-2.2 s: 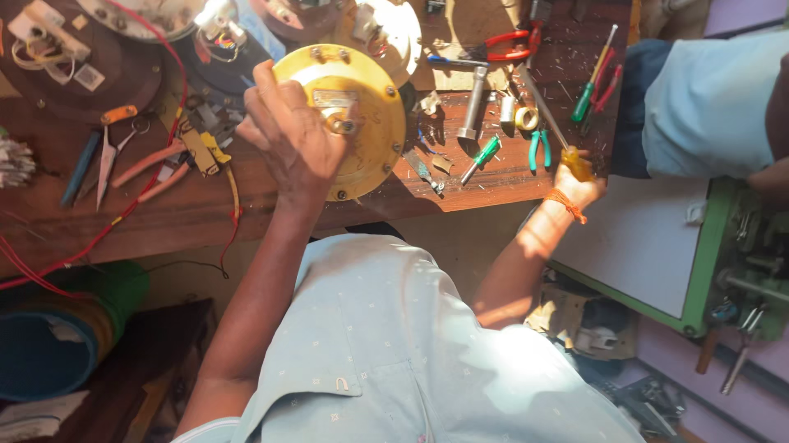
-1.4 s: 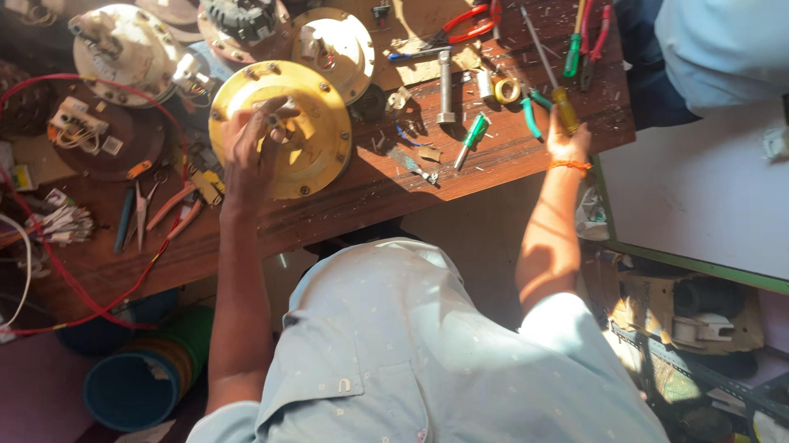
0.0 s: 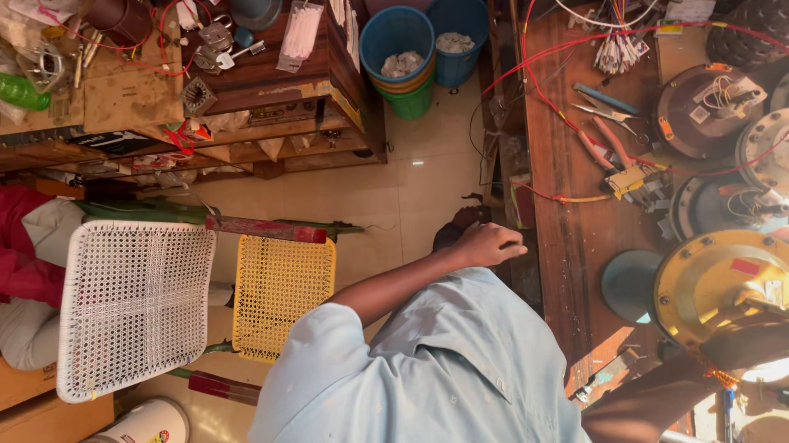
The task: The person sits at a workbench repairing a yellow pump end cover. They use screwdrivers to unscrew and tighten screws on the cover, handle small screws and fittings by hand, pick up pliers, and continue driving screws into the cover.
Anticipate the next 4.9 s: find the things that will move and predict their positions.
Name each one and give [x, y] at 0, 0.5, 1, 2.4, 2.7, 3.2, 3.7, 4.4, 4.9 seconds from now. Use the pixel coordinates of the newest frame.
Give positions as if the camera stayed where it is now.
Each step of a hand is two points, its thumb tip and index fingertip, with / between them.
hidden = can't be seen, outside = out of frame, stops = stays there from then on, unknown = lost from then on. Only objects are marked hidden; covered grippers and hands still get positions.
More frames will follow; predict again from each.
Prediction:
yellow round motor cover with shaft: hidden hidden [736, 295] [725, 308] [725, 308] [723, 308] [721, 306] [705, 302] [712, 304]
left hand: [527, 250]/[519, 248] [531, 265]/[527, 259] [668, 270]/[665, 269] unknown

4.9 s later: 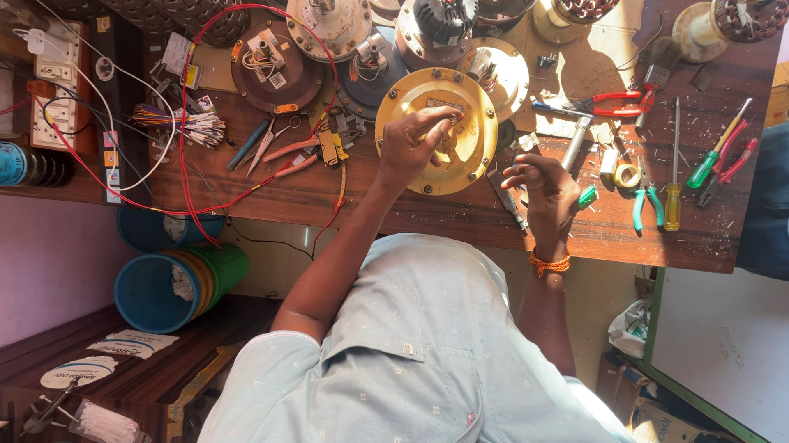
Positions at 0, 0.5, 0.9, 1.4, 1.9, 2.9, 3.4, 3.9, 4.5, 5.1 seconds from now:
left hand: [447, 125]/[457, 110] [450, 129]/[458, 113] [446, 123]/[449, 109] [451, 121]/[456, 109] [451, 106]/[449, 108] [449, 137]/[447, 129] [455, 120]/[459, 110] [442, 110]/[444, 108] [424, 110]/[428, 112] [419, 137]/[419, 118]
right hand: [531, 166]/[521, 159] [513, 149]/[503, 142] [456, 128]/[460, 115] [464, 126]/[467, 119] [462, 128]/[468, 124] [459, 138]/[470, 131] [462, 136]/[480, 119] [447, 132]/[462, 123] [456, 133]/[459, 133] [578, 206]/[572, 187]

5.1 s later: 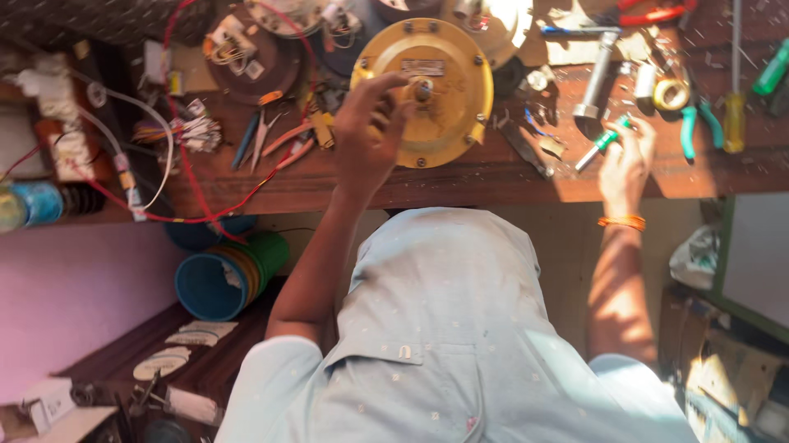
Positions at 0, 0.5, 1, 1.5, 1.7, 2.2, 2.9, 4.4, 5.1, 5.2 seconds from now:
yellow round motor cover with shaft: [422, 92] [422, 92] [420, 92] [418, 94] [414, 94] [401, 98] [409, 89] [417, 85] stops
short green-handled screwdriver: [603, 143] [599, 136] [583, 140] [513, 122] [508, 144] [461, 121] [454, 102] stops
left hand: [408, 106]/[401, 85] [416, 84]/[416, 71] [382, 73]/[384, 62] [409, 93]/[411, 67] [399, 99]/[404, 74] [384, 99]/[384, 79] [401, 84]/[404, 61] [425, 76]/[423, 48] [431, 74]/[427, 51] [432, 74]/[427, 51]
right hand: [615, 140]/[605, 120] [601, 135]/[609, 126] [589, 135]/[585, 126] [522, 125]/[514, 113] [502, 140]/[508, 120] [437, 125]/[440, 112] [450, 111]/[444, 84] [460, 100]/[447, 73] [465, 106]/[452, 88] [458, 103]/[453, 83]

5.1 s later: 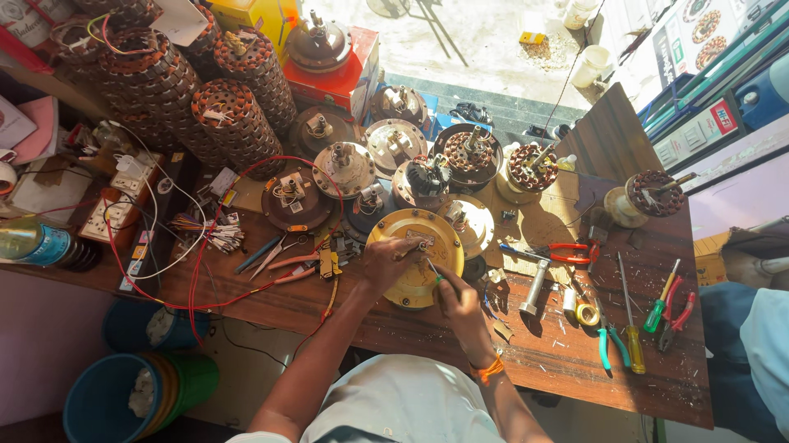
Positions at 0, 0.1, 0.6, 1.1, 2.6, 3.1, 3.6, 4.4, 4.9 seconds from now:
short green-handled screwdriver: [439, 277] [441, 277] [441, 285] [440, 274] [431, 251] [451, 237] [449, 279] [442, 291] [459, 308]
left hand: [424, 255]/[424, 240] [425, 255]/[425, 240] [425, 254]/[427, 233] [430, 249]/[425, 232] [413, 246]/[419, 235] [411, 231]/[410, 215] [428, 252]/[424, 237] [408, 266]/[409, 250] [419, 268]/[417, 247]
right hand: [442, 283]/[435, 269] [439, 279]/[437, 265] [446, 278]/[434, 273] [447, 265]/[434, 273] [437, 248]/[429, 245] [455, 232]/[449, 235] [456, 274]/[444, 266] [452, 291]/[444, 288] [461, 304]/[456, 299]

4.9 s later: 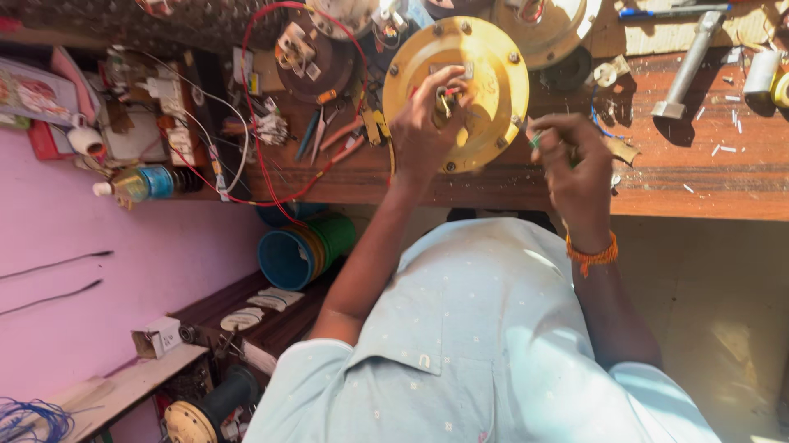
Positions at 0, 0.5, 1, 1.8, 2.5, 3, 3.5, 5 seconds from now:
short green-handled screwdriver: [535, 140] [489, 119] [483, 124] [462, 128] [455, 128] [455, 141] [474, 117] [477, 104]
left hand: [469, 98]/[455, 69] [466, 110]/[447, 66] [440, 106]/[441, 80] [430, 104]/[432, 83] [415, 105]/[424, 80] [424, 102]/[422, 78] [434, 104]/[440, 82] [446, 78]/[446, 58]
right hand: [538, 133]/[531, 127] [484, 126]/[481, 110] [476, 134]/[472, 111] [464, 140]/[459, 115] [461, 142]/[453, 117] [462, 134]/[443, 125] [471, 125]/[465, 110] [473, 113]/[478, 97]

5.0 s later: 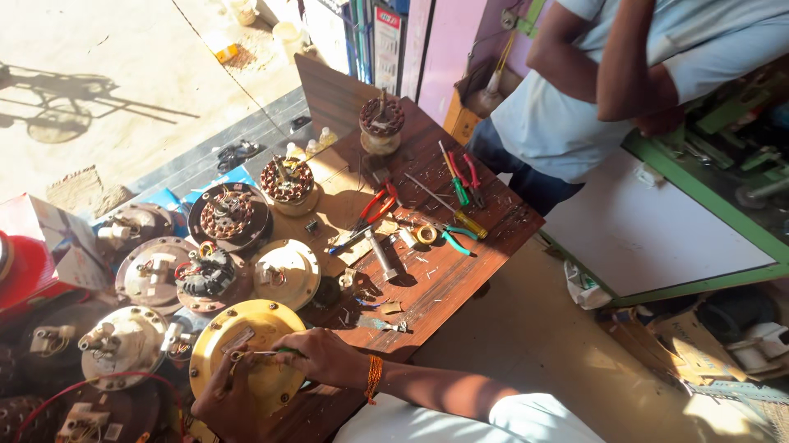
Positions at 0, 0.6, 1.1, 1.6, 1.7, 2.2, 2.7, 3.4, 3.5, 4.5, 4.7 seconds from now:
yellow round motor cover with shaft: [249, 362] [252, 353] [259, 349] [261, 344] [262, 342] [259, 345] [258, 344] [257, 346] [256, 346] [264, 349] [260, 355]
short green-handled screwdriver: [277, 353] [284, 351] [290, 347] [298, 334] [296, 333] [299, 332] [299, 327] [275, 326] [276, 324] [317, 309] [315, 323]
left hand: [247, 354]/[238, 342] [253, 352]/[250, 331] [262, 349]/[263, 326] [262, 337]/[263, 317] [265, 335]/[264, 315] [262, 330]/[253, 312] [265, 328]/[249, 317] [252, 335]/[244, 317] [246, 336]/[238, 314] [238, 343]/[223, 330] [272, 353]/[247, 343]
right hand: [277, 360]/[276, 348] [286, 365]/[283, 348] [290, 355]/[289, 344] [293, 342]/[293, 327] [294, 341]/[295, 325] [302, 324]/[297, 336] [295, 334]/[292, 328] [267, 336]/[264, 320] [266, 333]/[261, 318] [316, 299]/[311, 302] [320, 323]/[316, 318]

